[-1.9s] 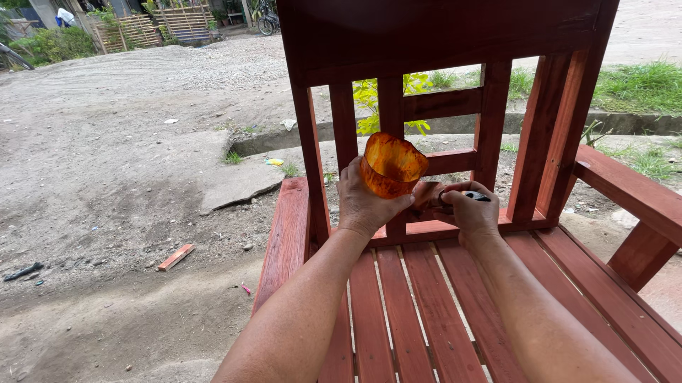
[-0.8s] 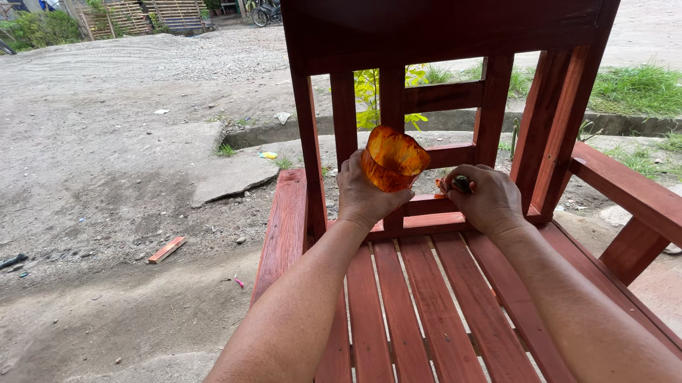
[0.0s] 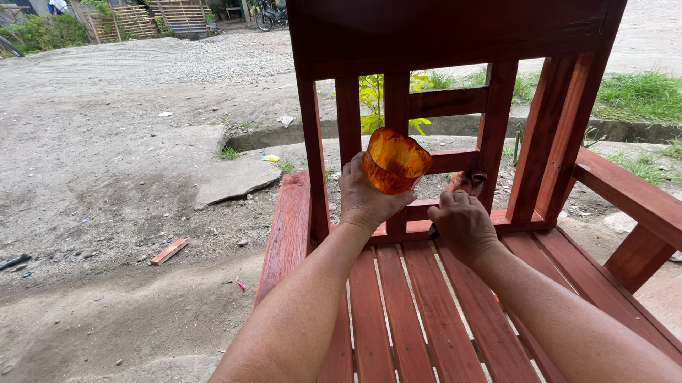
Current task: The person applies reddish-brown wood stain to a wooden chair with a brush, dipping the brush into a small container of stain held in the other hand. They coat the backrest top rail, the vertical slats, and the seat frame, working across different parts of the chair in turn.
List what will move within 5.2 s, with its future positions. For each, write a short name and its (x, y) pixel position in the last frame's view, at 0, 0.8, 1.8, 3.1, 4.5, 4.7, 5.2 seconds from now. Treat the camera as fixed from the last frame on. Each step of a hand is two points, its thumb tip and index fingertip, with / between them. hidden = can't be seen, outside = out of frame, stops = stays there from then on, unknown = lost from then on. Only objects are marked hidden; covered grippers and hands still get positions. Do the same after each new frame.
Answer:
orange plastic stain cup: (395, 163) (396, 163) (400, 167) (403, 168) (368, 148) (359, 148) (351, 147)
cloth-wrapped brush with black and yellow handle: (456, 196) (477, 248) (453, 244) (485, 246) (487, 228) (462, 231) (409, 225)
left hand: (415, 197)/(368, 151) (415, 196)/(367, 152) (417, 203)/(379, 156) (418, 208)/(377, 156) (390, 180)/(338, 143) (383, 176)/(329, 140) (379, 170)/(322, 140)
right hand: (446, 217)/(442, 215) (488, 239)/(489, 237) (463, 237)/(461, 235) (492, 244)/(499, 251) (483, 233)/(487, 234) (455, 236)/(460, 236) (417, 231)/(411, 229)

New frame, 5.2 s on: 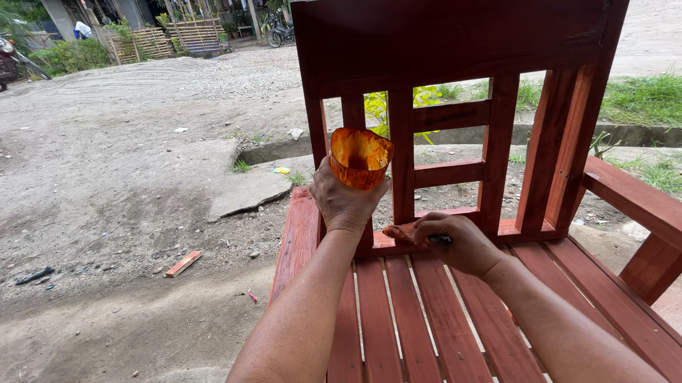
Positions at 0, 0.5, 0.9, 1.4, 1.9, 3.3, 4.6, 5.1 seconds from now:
orange plastic stain cup: (359, 160) (357, 158) (359, 160) (354, 161) (350, 163) (308, 146) (318, 151) (311, 154)
cloth-wrapped brush with black and yellow handle: (418, 235) (434, 171) (425, 264) (426, 178) (431, 68) (376, 187) (376, 256) (380, 181)
left hand: (387, 182)/(331, 154) (384, 180)/(332, 153) (385, 181)/(332, 154) (380, 181)/(327, 156) (375, 183)/(321, 159) (341, 162)/(275, 150) (349, 172)/(289, 153) (344, 172)/(278, 156)
right hand: (427, 241)/(420, 240) (439, 187)/(429, 183) (432, 280)/(423, 278) (432, 189)/(425, 183) (434, 82)/(425, 79) (382, 210)/(375, 204) (387, 267)/(380, 266) (380, 190)/(376, 186)

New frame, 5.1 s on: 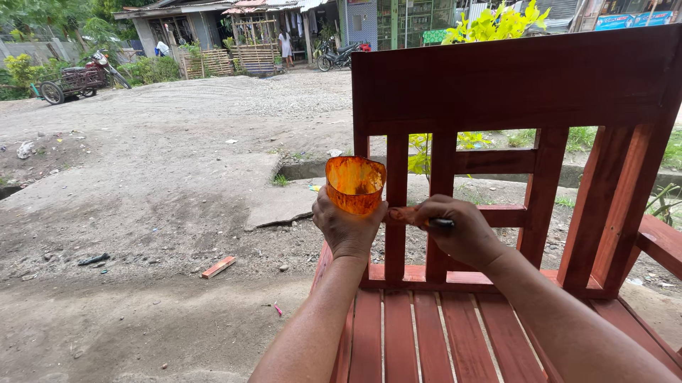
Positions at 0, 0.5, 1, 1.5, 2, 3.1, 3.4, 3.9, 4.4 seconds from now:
orange plastic stain cup: (355, 185) (355, 188) (361, 189) (369, 188) (371, 190) stops
cloth-wrapped brush with black and yellow handle: (420, 218) (436, 149) (447, 165) (438, 232) (412, 267) (422, 261) (431, 203) (429, 156) (423, 239)
left hand: (384, 205)/(324, 184) (385, 208)/(327, 186) (389, 208)/(331, 185) (394, 210)/(341, 184) (396, 212)/(343, 186) stops
right hand: (419, 227)/(416, 223) (434, 159)/(437, 157) (437, 161)/(443, 163) (430, 232)/(436, 228) (410, 276)/(410, 272) (416, 265)/(422, 260) (421, 206)/(427, 200) (423, 159)/(428, 155) (418, 240)/(420, 234)

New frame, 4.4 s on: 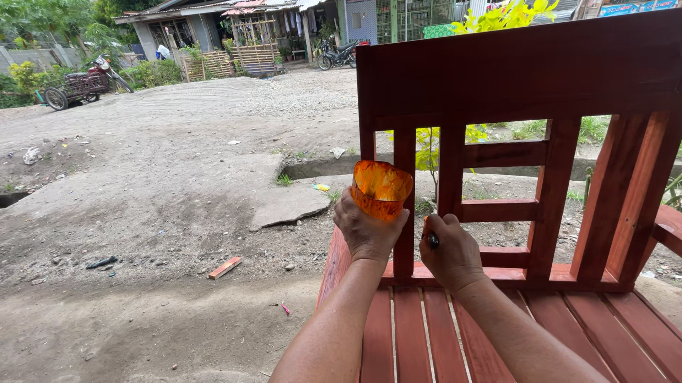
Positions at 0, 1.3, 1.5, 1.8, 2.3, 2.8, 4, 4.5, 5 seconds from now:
orange plastic stain cup: (380, 189) (356, 185) (353, 183) (339, 187) (357, 184) (362, 182) (352, 184) stops
cloth-wrapped brush with black and yellow handle: (432, 235) (456, 204) (420, 204) (404, 160) (406, 236) (403, 261) (396, 246) (399, 260) (398, 180)
left hand: (405, 212)/(350, 186) (385, 203)/(326, 183) (380, 199)/(323, 181) (371, 198)/(310, 185) (383, 200)/(326, 179) (386, 200)/(327, 178) (379, 199)/(322, 177) stops
right hand: (426, 237)/(429, 231) (454, 204)/(461, 205) (415, 207)/(419, 206) (395, 160)/(400, 161) (396, 232)/(402, 233) (395, 257)/(400, 256) (392, 243)/(399, 242) (394, 257)/(401, 257) (389, 182)/(395, 177)

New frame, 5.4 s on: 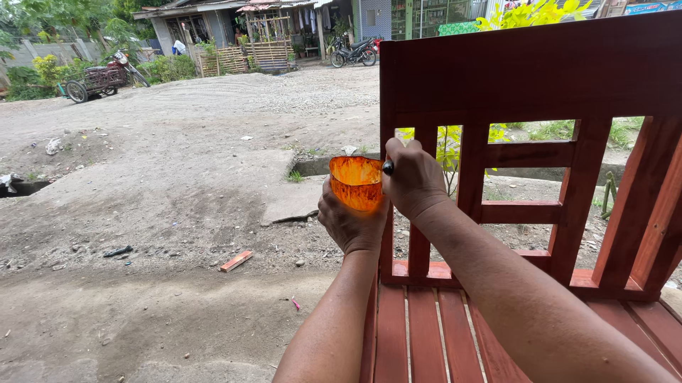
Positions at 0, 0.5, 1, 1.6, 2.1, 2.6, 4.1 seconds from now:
orange plastic stain cup: (356, 184) (357, 187) (364, 185) (390, 182) (405, 178) (418, 168) (411, 161)
cloth-wrapped brush with black and yellow handle: (388, 166) (400, 238) (416, 267) (510, 249) (584, 238) (538, 241) (482, 181)
left hand: (387, 192)/(328, 177) (386, 203)/(328, 182) (388, 202)/(334, 177) (417, 201)/(361, 171) (430, 202)/(376, 166) (447, 193)/(389, 158) (442, 181)/(381, 153)
right hand: (392, 165)/(395, 158) (397, 238)/(401, 232) (411, 261)/(416, 264) (505, 251)/(514, 252) (582, 240)/(591, 240) (523, 247)/(534, 251) (468, 191)/(481, 194)

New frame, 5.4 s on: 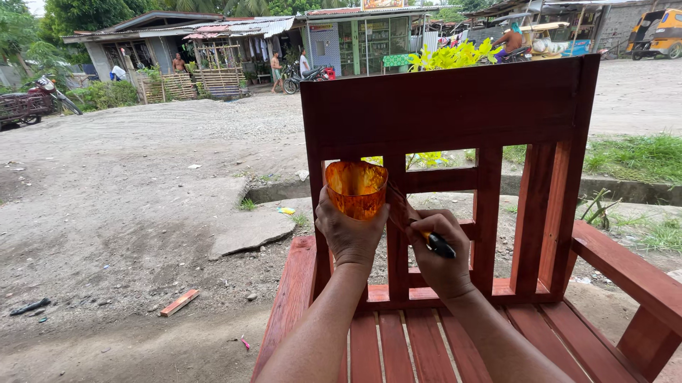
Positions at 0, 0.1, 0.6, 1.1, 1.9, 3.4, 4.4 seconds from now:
orange plastic stain cup: (356, 189) (354, 189) (372, 188) (387, 196) (424, 204) (402, 203) (393, 201)
cloth-wrapped brush with black and yellow handle: (419, 226) (445, 214) (538, 186) (521, 240) (526, 313) (503, 283) (526, 147)
left hand: (385, 207)/(324, 185) (383, 209)/(325, 185) (403, 206)/(346, 178) (417, 213)/(359, 187) (456, 231)/(395, 198) (432, 224)/(374, 197) (425, 222)/(363, 195)
right hand: (409, 229)/(417, 228) (435, 219)/(443, 220) (546, 188)/(564, 195) (524, 239)/(539, 245) (523, 298)/(537, 303) (508, 301)/(502, 294) (529, 160)/(522, 153)

